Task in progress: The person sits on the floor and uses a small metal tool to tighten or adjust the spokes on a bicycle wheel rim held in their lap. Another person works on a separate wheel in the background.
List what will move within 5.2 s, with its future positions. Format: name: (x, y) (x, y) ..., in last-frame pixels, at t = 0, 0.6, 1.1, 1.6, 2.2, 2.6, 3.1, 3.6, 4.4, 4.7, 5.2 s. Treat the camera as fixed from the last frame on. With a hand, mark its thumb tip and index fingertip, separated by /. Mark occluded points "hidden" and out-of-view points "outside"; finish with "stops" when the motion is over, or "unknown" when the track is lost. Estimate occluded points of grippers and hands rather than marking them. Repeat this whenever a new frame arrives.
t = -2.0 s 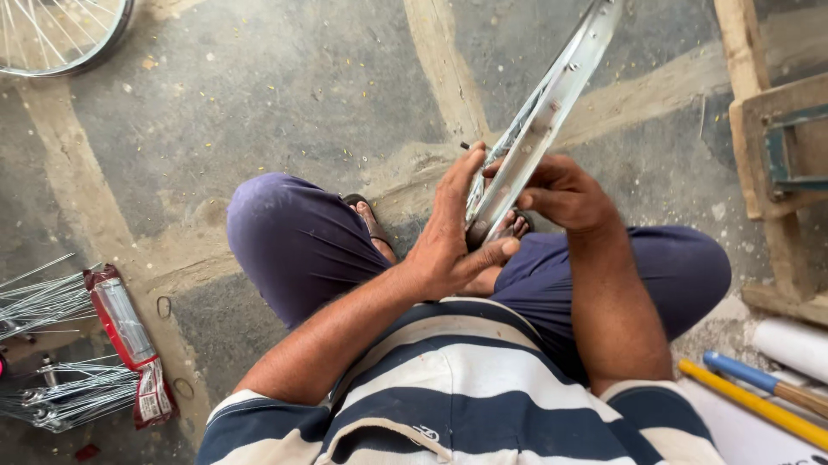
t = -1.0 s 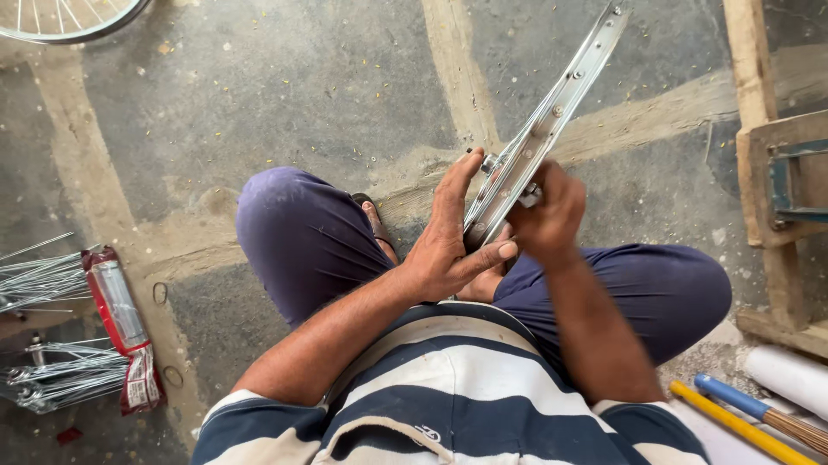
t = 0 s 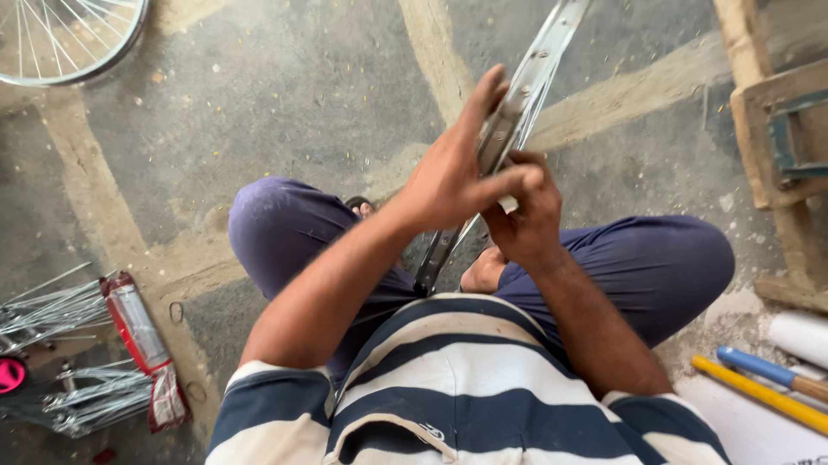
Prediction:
silver spoked bicycle wheel: (507, 129) (516, 115) (518, 111) (524, 113) (532, 117) (529, 114) (530, 113) (533, 121) (529, 114) (530, 102) (527, 109)
small metal spoke wrench: (508, 204) (506, 192) (503, 181) (512, 183) (523, 185) (516, 183) (506, 180) hidden hidden (496, 183) (498, 184)
left hand: (521, 185)/(488, 74) (492, 219)/(475, 137) (497, 228)/(451, 135) (503, 238)/(459, 141) (512, 252)/(462, 142) (513, 248)/(462, 144) (503, 238)/(461, 142) (506, 236)/(460, 138) (493, 227)/(452, 132) (501, 236)/(457, 134) (496, 237)/(454, 142)
right hand: (484, 205)/(496, 180) (520, 152)/(506, 144) (473, 183)/(474, 151) (490, 182)/(508, 154) (490, 170)/(523, 172) (500, 164)/(506, 143) (478, 157)/(506, 162) (489, 197)/(470, 168) (485, 195)/(467, 168) (472, 173)/(495, 181) (500, 197)/(475, 171)

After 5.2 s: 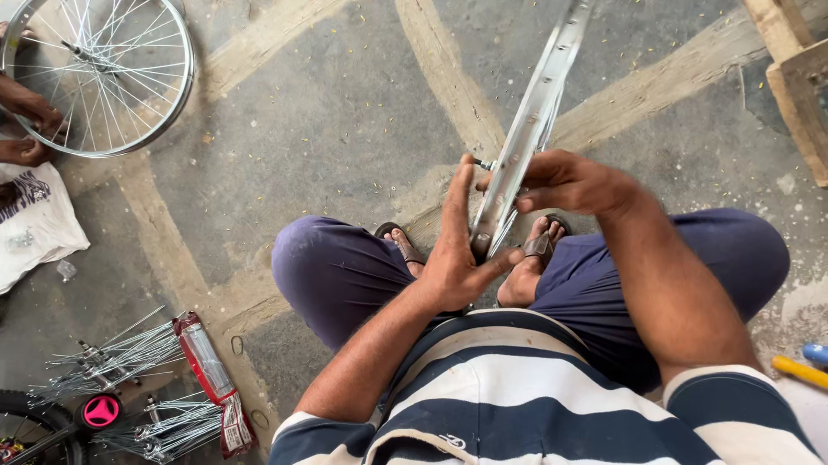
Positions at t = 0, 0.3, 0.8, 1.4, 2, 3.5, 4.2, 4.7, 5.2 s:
left hand: (520, 256)/(464, 170) (525, 246)/(472, 143) (506, 249)/(483, 172) (517, 261)/(470, 172) stops
right hand: (522, 214)/(493, 191) (496, 208)/(510, 172) (510, 213)/(512, 189) (497, 207)/(511, 194) (493, 235)/(475, 199) (506, 212)/(498, 181) (505, 219)/(498, 169) (492, 187)/(503, 166) (492, 197)/(518, 200)

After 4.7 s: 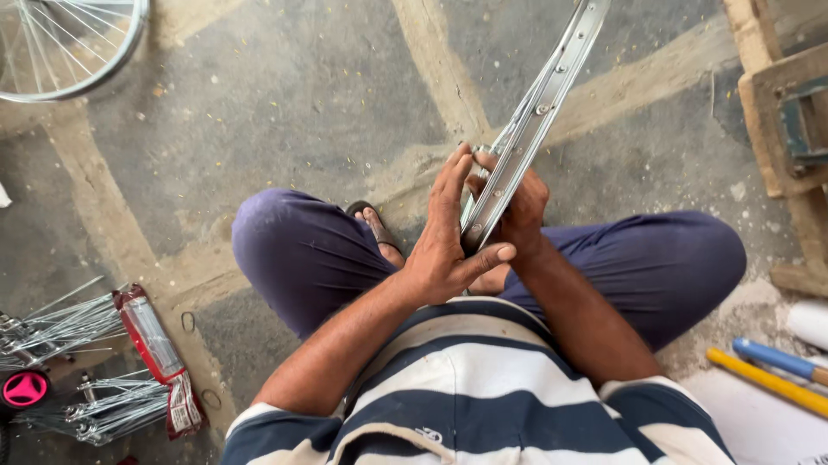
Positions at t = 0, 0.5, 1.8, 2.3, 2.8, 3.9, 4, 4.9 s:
silver spoked bicycle wheel: (536, 121) (527, 124) (516, 117) (516, 125) (508, 124) (525, 128) (526, 129) (524, 118)
small metal spoke wrench: hidden (511, 207) hidden hidden (494, 185) (505, 204) (513, 196) (514, 201)
left hand: (508, 256)/(460, 160) (506, 258)/(456, 159) (499, 256)/(444, 161) (510, 214)/(461, 103) (475, 230)/(456, 148) (509, 256)/(475, 158) (507, 251)/(476, 161) (507, 243)/(480, 155)
right hand: (479, 175)/(494, 153) (479, 186)/(507, 191) (467, 201)/(457, 175) (481, 184)/(468, 174) (489, 206)/(496, 186) (495, 186)/(518, 168) (479, 197)/(489, 168) (480, 208)/(504, 195)

